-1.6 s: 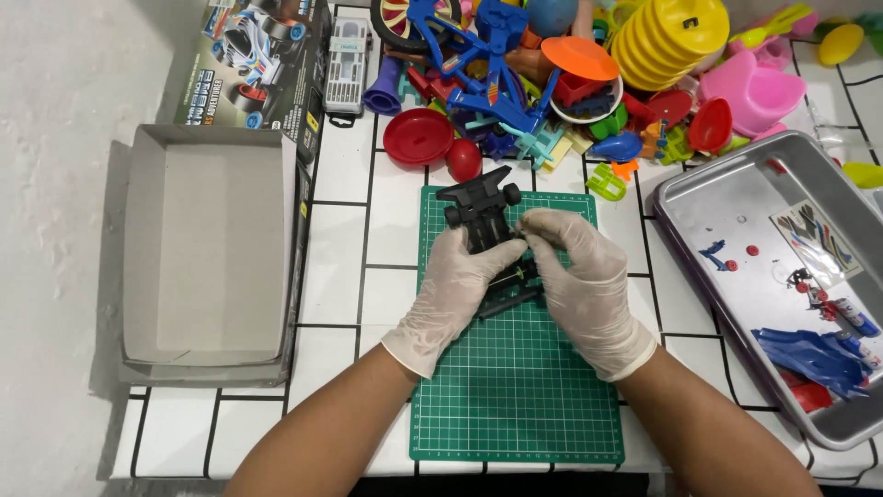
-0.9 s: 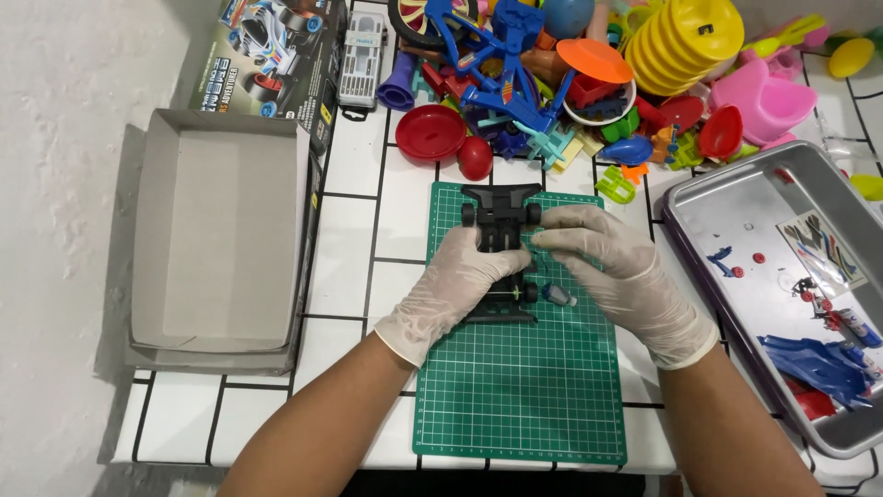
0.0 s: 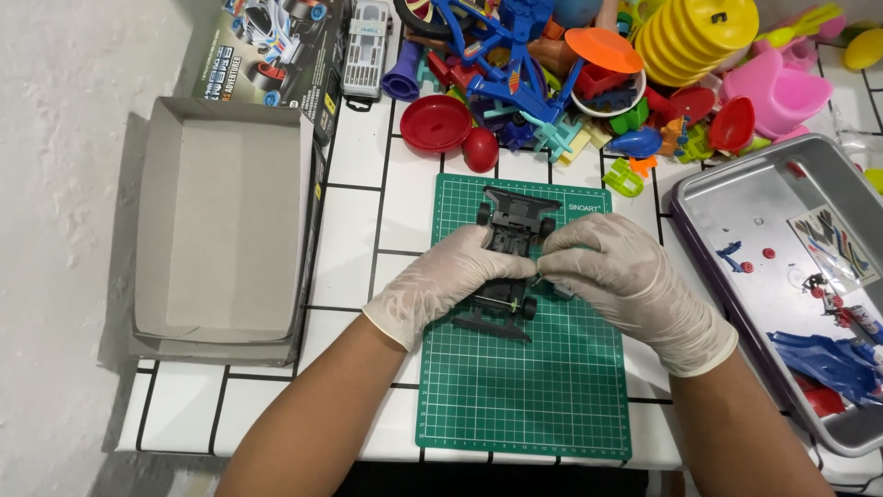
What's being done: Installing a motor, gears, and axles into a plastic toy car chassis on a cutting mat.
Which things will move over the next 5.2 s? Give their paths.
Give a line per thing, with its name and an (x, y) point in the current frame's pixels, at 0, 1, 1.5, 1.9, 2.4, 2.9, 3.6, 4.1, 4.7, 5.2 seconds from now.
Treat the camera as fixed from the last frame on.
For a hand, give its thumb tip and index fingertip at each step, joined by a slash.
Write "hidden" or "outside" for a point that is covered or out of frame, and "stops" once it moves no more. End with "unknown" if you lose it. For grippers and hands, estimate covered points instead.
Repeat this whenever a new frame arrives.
black toy car chassis: (508, 258) (513, 241) stops
small metal contact piece: hidden (521, 261) (519, 262) (517, 265) (516, 260) (507, 268) (519, 263) (514, 263) (506, 270) (509, 271)
left hand: (542, 275)/(540, 260) (501, 238)/(523, 225) (507, 242)/(532, 227) (498, 235)/(523, 225) (504, 245)/(527, 233) (491, 236)/(518, 224) (488, 234)/(512, 225) (499, 239)/(521, 228) (497, 235)/(519, 225) (503, 242)/(524, 229)
right hand: (545, 273)/(536, 265) (523, 266)/(525, 262) (522, 265)/(523, 264) (520, 267)/(520, 267) (519, 263)/(518, 260) (511, 270)/(510, 268) (520, 268)/(524, 264) (515, 265)/(515, 263) (509, 275)/(509, 270) (511, 274)/(512, 265)

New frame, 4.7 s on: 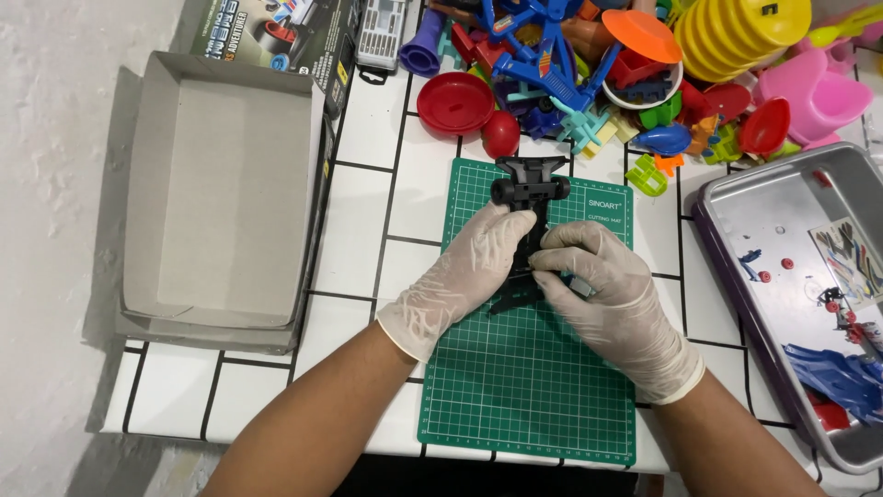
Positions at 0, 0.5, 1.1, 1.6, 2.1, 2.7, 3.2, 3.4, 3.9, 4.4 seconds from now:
black toy car chassis: (524, 237) (526, 237) (519, 233) (525, 228) (524, 224) (531, 231) (549, 246) (548, 245) (541, 237) (537, 239)
left hand: (513, 226)/(536, 217) (519, 233)/(541, 221) (503, 213)/(530, 207) (509, 225)/(528, 207) (517, 197)/(550, 214) (551, 210)/(566, 200) (543, 219)/(579, 240) (542, 221)/(576, 240) (538, 212)/(565, 226) (534, 213)/(561, 227)
right hand: (531, 271)/(531, 267) (532, 270)/(535, 261) (561, 269)/(549, 248) (524, 282)/(530, 260) (593, 261)/(586, 235) (599, 281)/(605, 251) (837, 329)/(860, 340) outside (843, 312)/(846, 302) (841, 311)/(841, 315)

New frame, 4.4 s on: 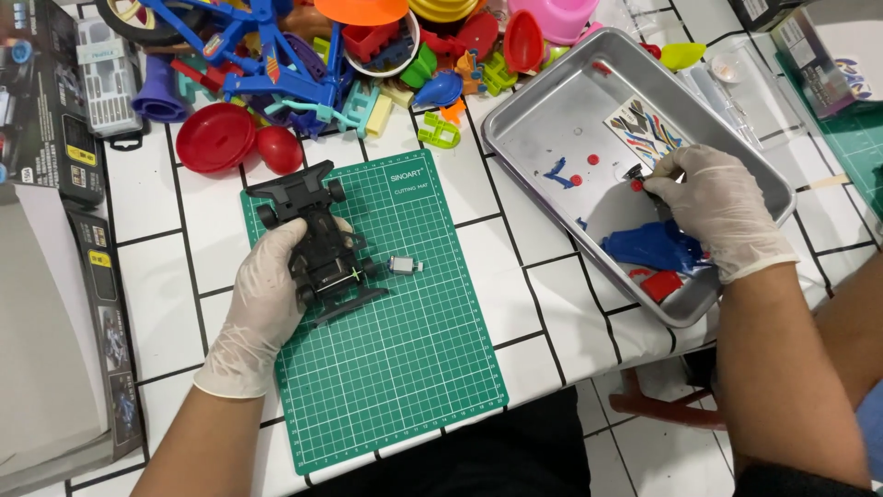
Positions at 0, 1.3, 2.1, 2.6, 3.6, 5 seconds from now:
black toy car chassis: (319, 244) (311, 247) (326, 239) (338, 239) (331, 244) (352, 244)
small metal contact piece: hidden (468, 197) (374, 199) (377, 192) (369, 210) (326, 270)
left hand: (297, 223)/(343, 222) (276, 223)/(326, 228) (291, 233)/(320, 210) (311, 239)/(334, 213) (304, 228)/(328, 210) (338, 242)/(357, 216)
right hand: (650, 185)/(654, 188) (479, 210)/(463, 195) (383, 202)/(377, 184) (380, 195)/(374, 175) (373, 227)/(370, 211) (332, 273)/(325, 270)

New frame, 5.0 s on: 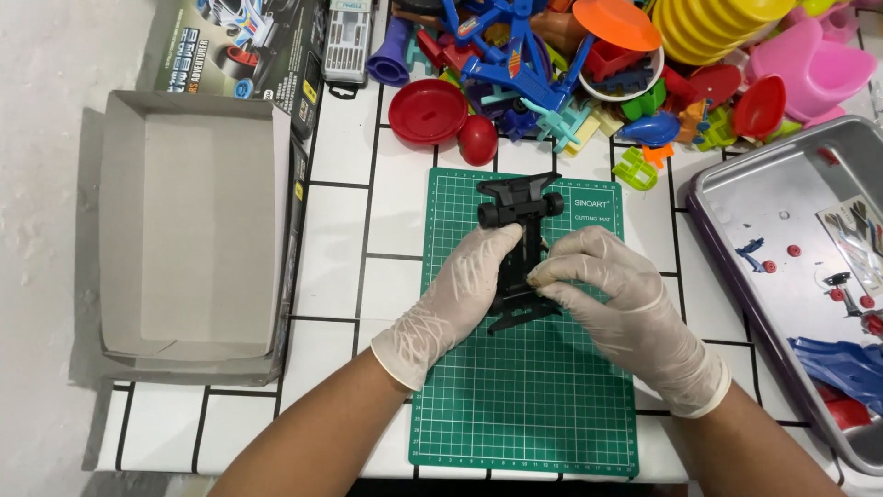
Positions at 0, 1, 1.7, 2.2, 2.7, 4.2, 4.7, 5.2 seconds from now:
black toy car chassis: (520, 254) (515, 253) (518, 256) (520, 256) (522, 257) (503, 236) (502, 239) (502, 246)
small metal contact piece: (531, 280) (513, 274) hidden hidden hidden hidden hidden hidden
left hand: (511, 249)/(529, 228) (518, 242)/(532, 210) (514, 245)/(527, 216) (520, 238)/(536, 213) (519, 239)/(537, 216) (485, 203)/(530, 217) (481, 199)/(521, 202) (482, 200)/(514, 210)
right hand: (534, 285)/(532, 281) (518, 273)/(519, 274) (526, 272)/(522, 259) (517, 281)/(519, 267) (519, 281)/(520, 263) (531, 289)/(523, 264) (507, 295)/(504, 260) (506, 335)/(515, 264)

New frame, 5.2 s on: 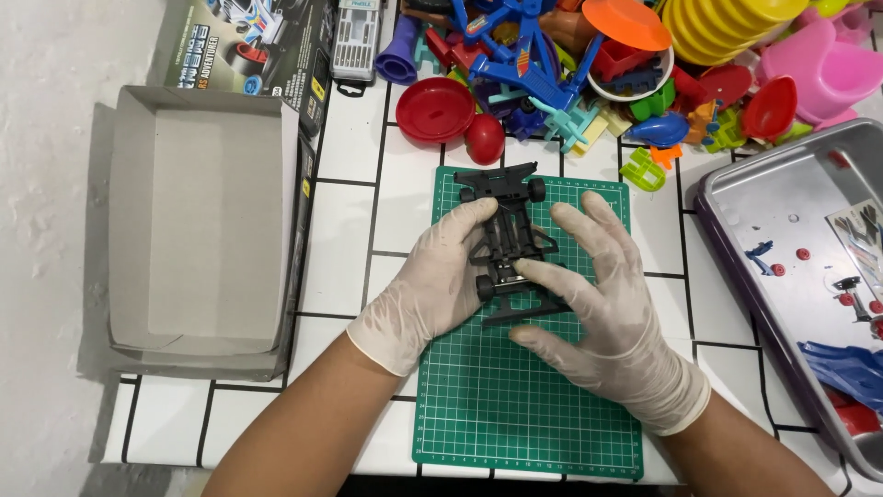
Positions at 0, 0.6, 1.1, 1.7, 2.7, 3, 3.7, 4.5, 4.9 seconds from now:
black toy car chassis: (510, 244) (512, 252) (515, 254) (511, 235) (528, 253) (527, 254) (529, 255) (525, 247) (525, 249)
left hand: (492, 198)/(524, 208) (508, 214)/(522, 224) (505, 212)/(526, 225) (490, 202)/(525, 200) (502, 218)/(544, 220) (506, 217)/(555, 225) (507, 218)/(550, 220) (501, 221)/(536, 205) (495, 221)/(534, 220)
right hand: (514, 333)/(524, 262) (523, 304)/(516, 271) (521, 299)/(521, 272) (503, 322)/(530, 253) (506, 329)/(523, 266) (506, 328)/(517, 279) (513, 320)/(535, 255) (510, 324)/(522, 272) (513, 345)/(552, 250)

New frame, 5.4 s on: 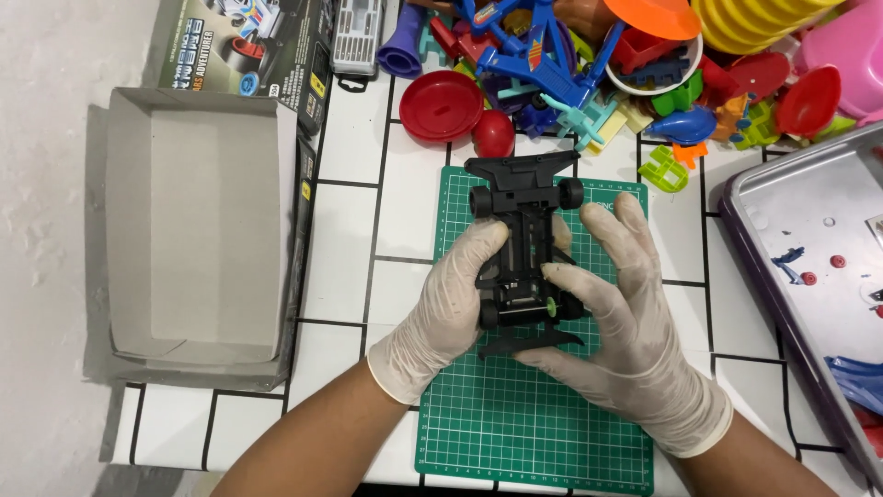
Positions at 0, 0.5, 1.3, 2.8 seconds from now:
blue toy car body shell: (858, 384) (858, 384) (858, 384) outside
left hand: (496, 231)/(539, 230) (495, 216)/(559, 219) (501, 228)/(560, 228) (484, 221)/(540, 215)
right hand: (512, 352)/(551, 268) (615, 314)/(626, 285) outside outside

